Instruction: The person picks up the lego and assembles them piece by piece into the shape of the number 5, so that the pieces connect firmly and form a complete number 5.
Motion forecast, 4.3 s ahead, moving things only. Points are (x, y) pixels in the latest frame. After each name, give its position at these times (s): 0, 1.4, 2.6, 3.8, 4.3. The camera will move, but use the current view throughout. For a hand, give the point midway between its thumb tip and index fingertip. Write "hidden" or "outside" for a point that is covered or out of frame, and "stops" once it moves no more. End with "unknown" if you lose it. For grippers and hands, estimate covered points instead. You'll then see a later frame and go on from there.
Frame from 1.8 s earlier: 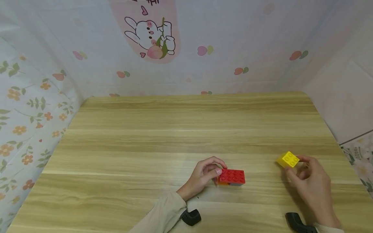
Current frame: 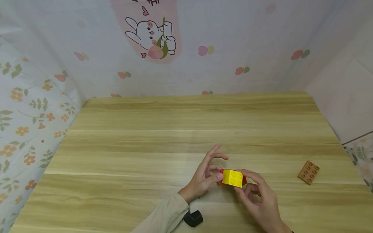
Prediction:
left hand: (223, 160) (227, 164) (228, 167) stops
right hand: (244, 182) (239, 176) stops

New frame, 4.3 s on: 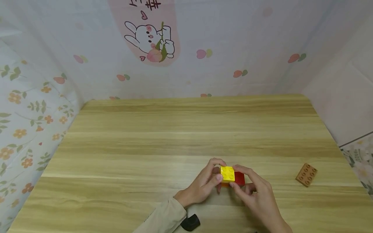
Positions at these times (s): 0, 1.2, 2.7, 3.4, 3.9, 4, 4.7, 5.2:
brown flat lego plate: (306, 175) (306, 175) (307, 173) (297, 166) (262, 161) (255, 164) (240, 170) (237, 170)
left hand: (227, 172) (226, 173) (228, 171) (226, 167) (229, 165) stops
right hand: (236, 180) (235, 179) (311, 180) (303, 172) (269, 166) (263, 168) (248, 172) (246, 172)

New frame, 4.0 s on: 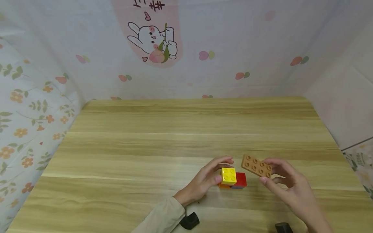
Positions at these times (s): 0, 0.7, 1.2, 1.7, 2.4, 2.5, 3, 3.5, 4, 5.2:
brown flat lego plate: (257, 166) (242, 173) (240, 173) stops
right hand: (265, 170) (250, 174) (248, 174) stops

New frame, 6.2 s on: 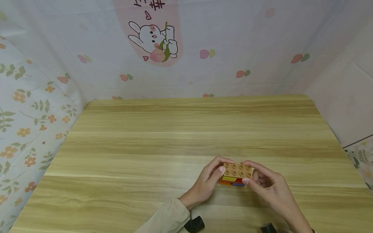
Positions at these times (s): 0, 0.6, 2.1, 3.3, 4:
yellow square lego brick: (229, 179) (229, 179) (229, 175) (225, 159) (225, 160)
brown flat lego plate: (238, 171) (238, 170) (236, 165) (232, 151) (230, 152)
left hand: (232, 165) (232, 165) (231, 178) (228, 169) unknown
right hand: (246, 173) (247, 172) (247, 182) (242, 172) (240, 181)

